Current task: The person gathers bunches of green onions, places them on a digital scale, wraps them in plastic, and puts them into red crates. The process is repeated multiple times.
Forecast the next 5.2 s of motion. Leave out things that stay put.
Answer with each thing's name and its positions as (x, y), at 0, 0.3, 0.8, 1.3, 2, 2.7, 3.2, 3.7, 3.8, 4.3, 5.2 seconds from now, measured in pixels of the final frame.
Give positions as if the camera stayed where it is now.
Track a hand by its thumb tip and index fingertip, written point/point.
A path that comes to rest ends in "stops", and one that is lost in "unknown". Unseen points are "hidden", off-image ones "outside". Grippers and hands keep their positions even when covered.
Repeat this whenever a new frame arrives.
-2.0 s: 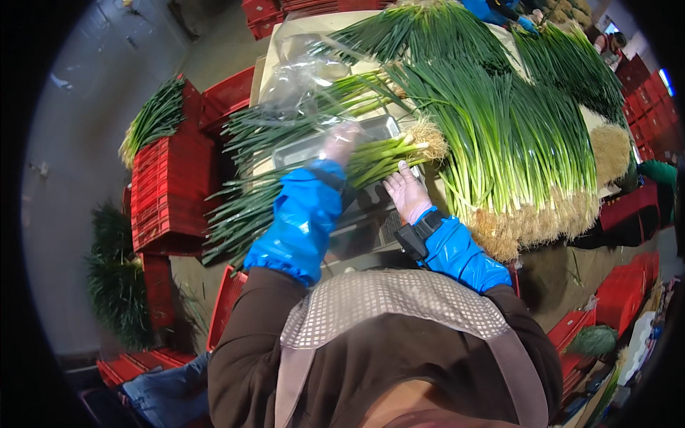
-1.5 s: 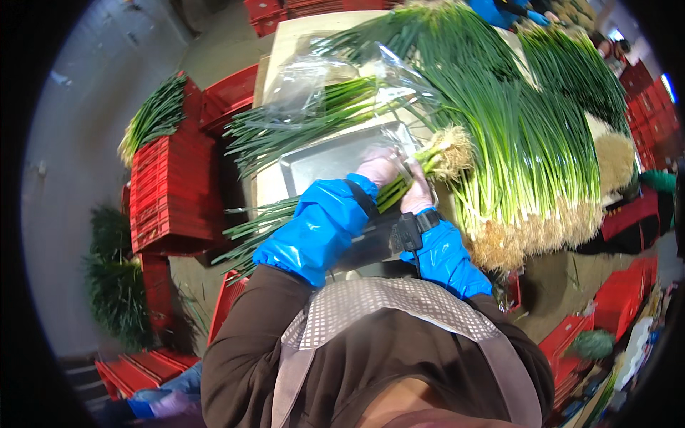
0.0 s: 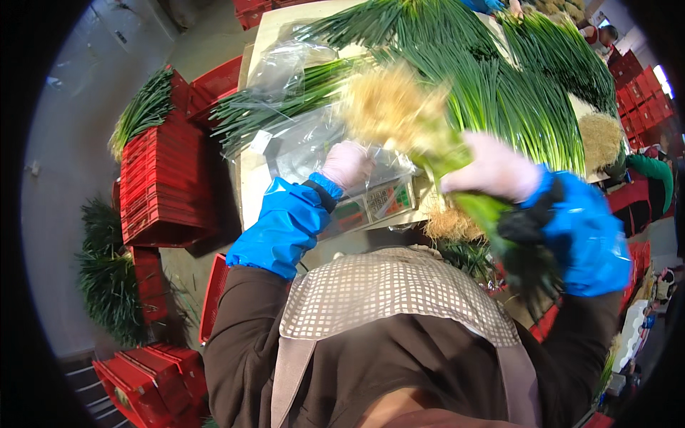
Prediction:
bunch of green onions: (460, 177) (407, 212) (413, 216) (422, 210) (428, 229) (348, 264) (330, 331) (305, 339) (300, 341) (295, 332) (203, 315)
clear plastic bag: (312, 144) (309, 151) (315, 155) (383, 125) (437, 150) (267, 228) (246, 319) (277, 324) (278, 331) (278, 331) (217, 335)
left hand: (370, 162)/(371, 154) (354, 159)/(361, 158) (374, 176)/(366, 178) (382, 177)/(381, 175) (425, 200)/(439, 199) (291, 224)/(302, 204) (281, 332)/(276, 327) (296, 327)/(296, 329) (302, 329)/(304, 330) (304, 323)/(307, 323) (193, 330)/(200, 331)
right hand: (449, 183)/(445, 160) (394, 215)/(404, 200) (391, 212)/(398, 205) (403, 197)/(402, 198) (421, 220)/(410, 221) (451, 314)/(428, 286) (430, 345)/(398, 322) (363, 347)/(348, 334) (359, 340)/(348, 330) (320, 323)/(315, 322) (346, 275)/(344, 275)

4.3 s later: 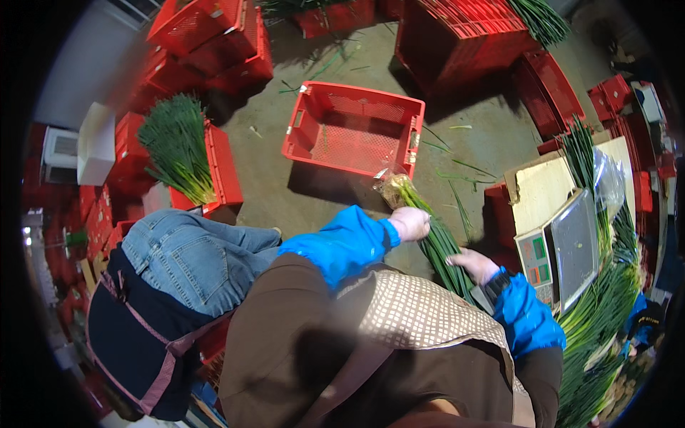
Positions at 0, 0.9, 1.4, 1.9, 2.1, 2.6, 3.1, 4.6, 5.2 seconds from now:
bunch of green onions: (433, 238) (411, 108) hidden hidden hidden hidden hidden hidden hidden
clear plastic bag: (412, 209) (381, 125) hidden hidden hidden hidden hidden hidden hidden
bunch of green onions: hidden hidden hidden (558, 337) (554, 333) (559, 319) (562, 319) (558, 326) (553, 347)
left hand: (436, 242)/(429, 242) (384, 92)/(384, 102) (543, 297)/(549, 292) (552, 368)/(545, 363) (548, 368)/(542, 365) (551, 353)/(546, 351) (551, 354)/(547, 351) (549, 354)/(544, 352) (548, 384)/(530, 370)
right hand: (447, 264)/(438, 255) (509, 287)/(497, 279) (541, 361)/(543, 370) (549, 368)/(543, 364) (538, 368)/(530, 367) (528, 400)/(527, 409) (529, 395)/(524, 404) (551, 384)/(547, 380) (537, 376)/(534, 369)

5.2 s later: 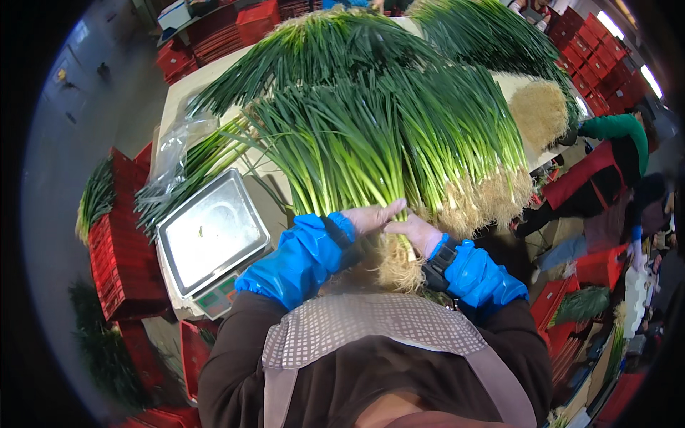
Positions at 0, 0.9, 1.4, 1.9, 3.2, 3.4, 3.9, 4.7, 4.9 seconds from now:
bunch of green onions: (369, 171) (171, 255) (182, 263) (192, 257) stops
left hand: (401, 199)/(391, 221) (126, 295)/(133, 275) (152, 309)/(163, 291) (171, 362)/(180, 360) (234, 294)/(214, 268) (221, 294)/(201, 277) (187, 317)/(187, 317) (231, 256)/(213, 227) (244, 254)/(228, 222)
right hand: (385, 227)/(387, 217) (269, 215)/(232, 203) (259, 224)/(226, 198) (259, 225)/(245, 175) (416, 161)/(420, 153) (392, 187)/(403, 185) (382, 183)/(389, 166) (247, 195)/(243, 184) (242, 195)/(241, 188)

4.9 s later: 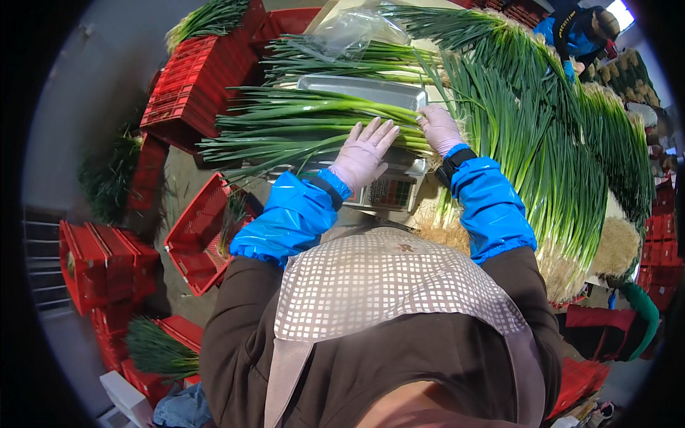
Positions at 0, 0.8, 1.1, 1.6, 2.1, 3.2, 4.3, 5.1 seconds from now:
bunch of green onions: (332, 123) (332, 123) (332, 123) (341, 122) (353, 131) (591, 264) (492, 294) (413, 191)
clear plastic bag: hidden hidden hidden hidden hidden (352, 38) (356, 31) (347, 84)
left hand: (383, 165)/(396, 129) (272, 123)/(238, 92) (279, 117)/(243, 84) (382, 151)/(414, 111) (406, 140)/(426, 93) (329, 57)/(329, 57) (354, 39)/(348, 46) (378, 158)/(375, 135)
right hand: (416, 118)/(417, 111) (524, 202)/(522, 203) (497, 209)/(501, 210) (431, 181)/(417, 177) (430, 114)/(416, 110) unknown

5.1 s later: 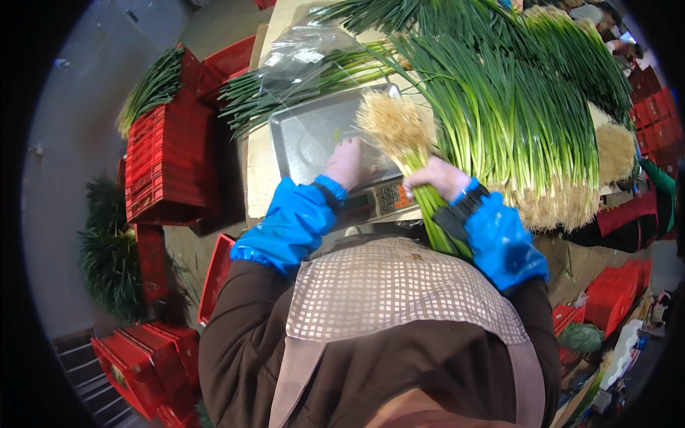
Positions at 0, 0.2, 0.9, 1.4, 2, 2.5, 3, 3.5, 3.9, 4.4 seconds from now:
bunch of green onions: (423, 187) (416, 183) (418, 185) (414, 184) (415, 189) (400, 198) (427, 183) (394, 239) (300, 297) (274, 297)
clear plastic bag: (316, 107) (318, 109) (321, 112) (324, 109) (320, 108) (319, 123) (396, 112) (353, 181) (211, 290) (223, 302)
left hand: (375, 167)/(363, 145) (366, 155)/(359, 143) (361, 147)/(358, 142) (349, 136)/(351, 133) (357, 144)/(358, 143) (382, 137)/(380, 130) (405, 183)/(407, 175) (391, 247)/(391, 210) (227, 303)/(235, 284) (230, 295)/(229, 299)
right hand: (407, 183)/(409, 189) (393, 162)/(394, 166) (396, 166)/(397, 169) (393, 173)/(395, 172) (387, 175)/(389, 179) (371, 179)/(372, 178) (409, 172)/(404, 178) (395, 248)/(373, 249) (406, 304)/(361, 283) (326, 320)/(306, 299)

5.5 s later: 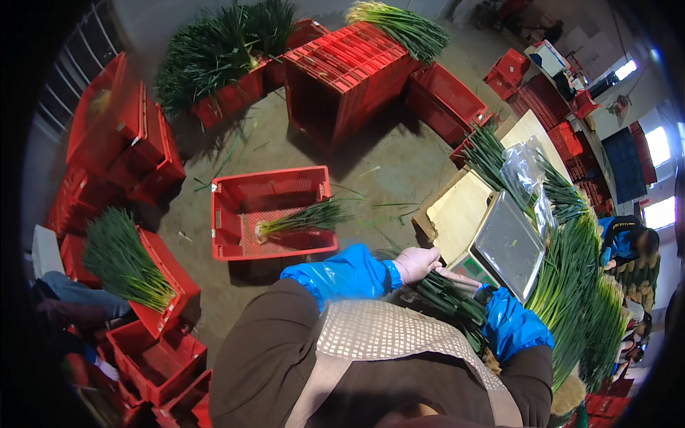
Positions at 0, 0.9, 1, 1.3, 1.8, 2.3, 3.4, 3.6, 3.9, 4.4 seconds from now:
bunch of green onions: (444, 297) (342, 174) (326, 168) (323, 163) (370, 188) hidden hidden hidden hidden hidden
clear plastic bag: (428, 287) (323, 211) (305, 209) (295, 178) hidden hidden hidden hidden hidden hidden
bunch of green onions: hidden hidden hidden hidden hidden (526, 310) (538, 324) stops
left hand: (433, 257)/(425, 253) (303, 162)/(301, 166) (286, 150)/(286, 154) (285, 160)/(282, 160) (379, 161)/(377, 149) (514, 325)/(520, 313) (532, 335)/(525, 337) (531, 338)/(522, 338) (531, 341)/(517, 335) (529, 340)/(515, 338)
right hand: (439, 275)/(426, 281) (494, 193)/(448, 199) (480, 208)/(440, 216) (433, 274)/(418, 278) (496, 324)/(483, 318) (521, 327)/(525, 333) (523, 343)/(517, 338) (528, 343)/(519, 339) (527, 343)/(519, 342) (531, 339)/(523, 338)

